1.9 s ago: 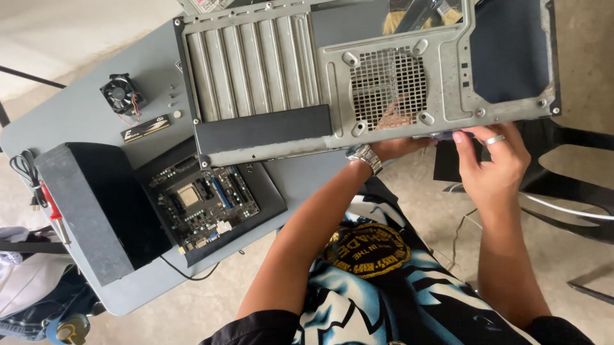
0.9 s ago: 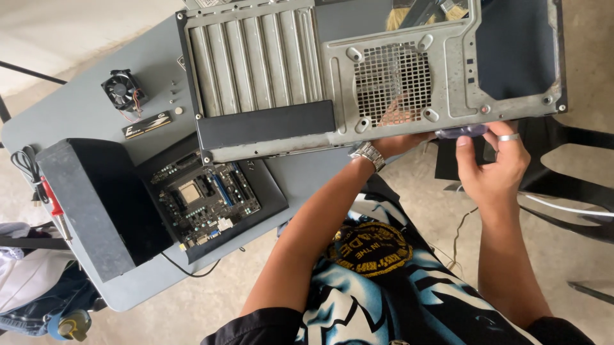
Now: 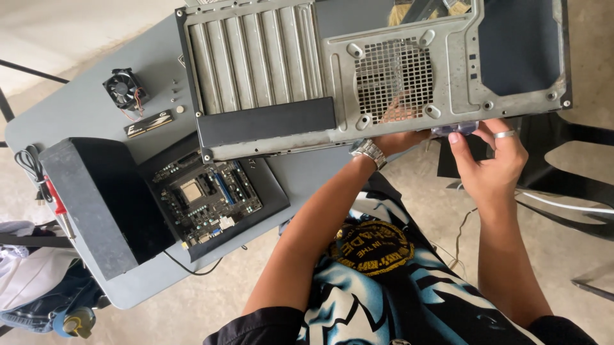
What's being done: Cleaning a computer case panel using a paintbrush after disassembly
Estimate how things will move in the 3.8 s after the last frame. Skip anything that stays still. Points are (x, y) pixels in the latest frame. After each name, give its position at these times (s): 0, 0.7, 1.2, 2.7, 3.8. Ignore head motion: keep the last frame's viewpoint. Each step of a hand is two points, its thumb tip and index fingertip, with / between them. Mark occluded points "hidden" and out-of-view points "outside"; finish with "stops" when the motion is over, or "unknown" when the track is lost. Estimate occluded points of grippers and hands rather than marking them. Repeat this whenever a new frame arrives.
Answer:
metal computer case: (374, 75) (374, 75) (374, 75) (374, 75) (393, 55)
clear-handled screwdriver: (445, 129) (451, 132) (454, 133) (298, 191) (361, 173)
left hand: (432, 129)/(438, 113) (422, 125)/(432, 114) (427, 120)/(437, 113) (289, 191)/(294, 186) (295, 183)/(295, 175)
right hand: (456, 134)/(478, 119) (457, 132)/(480, 123) (458, 132)/(484, 117) (304, 190)/(305, 165) (358, 149)/(359, 128)

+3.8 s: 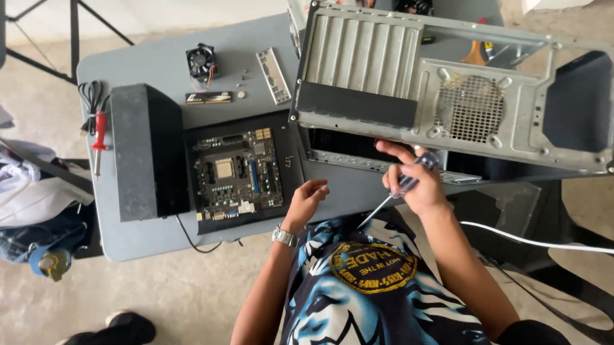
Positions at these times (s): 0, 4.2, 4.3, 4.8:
metal computer case: (456, 101) hidden (571, 135) (493, 116)
clear-handled screwdriver: (401, 190) (358, 183) (357, 185) (358, 193)
black front panel with wire: (350, 147) (350, 147) (350, 147) (380, 152)
left hand: (327, 188)/(327, 182) (352, 184)/(344, 184) (350, 183)/(344, 184) (351, 189)/(347, 186)

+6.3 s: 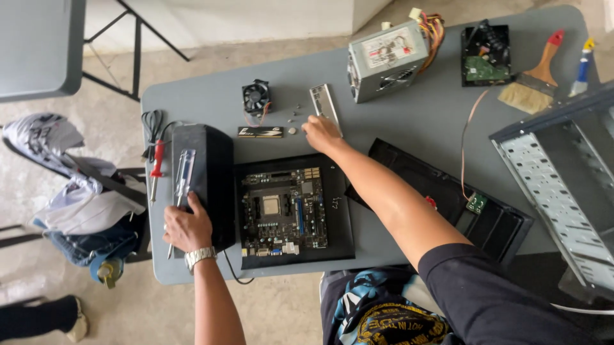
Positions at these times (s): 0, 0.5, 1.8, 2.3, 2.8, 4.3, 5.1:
clear-handled screwdriver: (180, 192) (180, 187) (430, 234) (440, 246) (423, 241) (452, 119) (449, 101)
black front panel with wire: (441, 201) (441, 201) (441, 201) (441, 201) (441, 201) (441, 201) (421, 193)
left hand: (193, 196)/(182, 212) (186, 189)/(176, 208) (407, 217)/(384, 226) (421, 218)/(394, 225) (417, 222)/(392, 229) (448, 280)/(435, 272) (401, 214)/(396, 217)
right hand: (308, 135)/(306, 133) (437, 155)/(433, 150) outside unknown

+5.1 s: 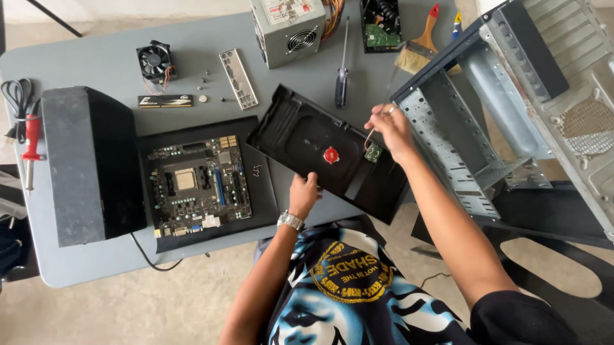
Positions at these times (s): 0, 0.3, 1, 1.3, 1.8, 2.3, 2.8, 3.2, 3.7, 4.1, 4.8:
black front panel with wire: (331, 153) (304, 138) (328, 138) (325, 139) (309, 151) (308, 150) (310, 151) (310, 151) (309, 150) (308, 150) (318, 150)
wide paintbrush with red-tipped wooden handle: (422, 44) (422, 44) (422, 44) (422, 44) (422, 44) (422, 41) (409, 44) (412, 40) (416, 12) (369, 133) (381, 163)
left hand: (315, 176)/(313, 181) (289, 161)/(284, 163) (296, 160)/(291, 150) (296, 178)/(296, 171) (286, 177)/(285, 174) (284, 173)/(285, 174) (285, 175)/(287, 174) (284, 175)/(286, 175) (284, 175)/(288, 175) (286, 166)/(290, 175) (284, 179)/(279, 162)
right hand: (374, 117)/(375, 110) (396, 72)/(391, 68) (343, 138)/(347, 126) (345, 148)/(350, 137) (350, 128)/(363, 104) (383, 63)/(406, 53) (379, 80)/(385, 80) (396, 74)/(413, 63) (425, 38)/(427, 27) (385, 151)/(383, 145) (378, 154)/(380, 153)

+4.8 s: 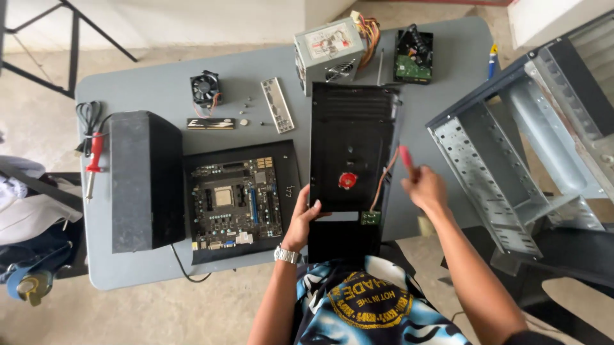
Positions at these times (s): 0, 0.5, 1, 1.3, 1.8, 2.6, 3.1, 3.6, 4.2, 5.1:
black front panel with wire: (350, 172) (365, 165) (336, 144) (350, 153) (341, 175) (338, 181) (333, 183) (333, 179) (337, 179) (331, 179)
wide paintbrush with red-tipped wooden handle: (415, 189) (428, 208) (401, 189) (405, 203) (453, 213) (397, 184) (392, 178) (393, 180) (328, 189) (381, 183)
left hand: (316, 200)/(312, 183) (327, 218)/(319, 183) (265, 109)/(281, 90) (283, 128)/(302, 111) (292, 126)/(297, 137) (290, 135)/(305, 134) (285, 137)/(297, 133) (286, 137)/(300, 135) (279, 137)/(293, 130) (280, 145)/(297, 141)
right hand: (411, 178)/(413, 178) (403, 171)/(421, 160) (378, 152)/(390, 155) (379, 165)/(390, 169) (419, 187)/(421, 174) (399, 158)/(393, 161) (388, 166)/(392, 185) (384, 167)/(391, 186) (317, 193)/(319, 187) (369, 175)/(361, 172)

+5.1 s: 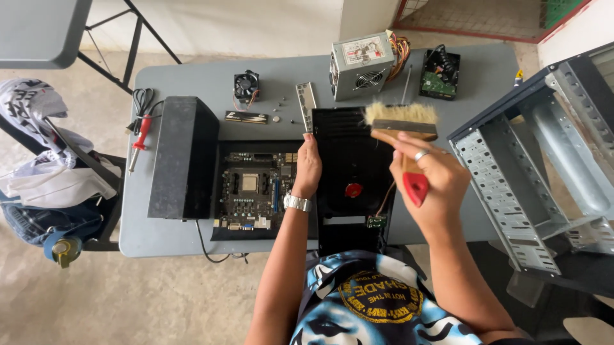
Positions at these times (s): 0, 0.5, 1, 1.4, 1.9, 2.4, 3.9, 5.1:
wide paintbrush with red-tipped wooden handle: (407, 144) (396, 142) (336, 151) (380, 156) (414, 153) (457, 141) (366, 149) (362, 162)
left hand: (310, 140)/(326, 140) (310, 140)/(321, 136) (325, 142)/(342, 149) (309, 139)/(326, 144) (307, 138)/(324, 147) (318, 134)/(318, 151) (314, 136)/(322, 129) (320, 136)/(329, 128)
right hand: (395, 152)/(388, 146) (390, 151)/(385, 149) (338, 165)/(340, 178) (352, 170)/(352, 186) (392, 157)/(382, 177) (468, 141)/(460, 134) (374, 154)/(372, 141) (363, 166)/(362, 164)

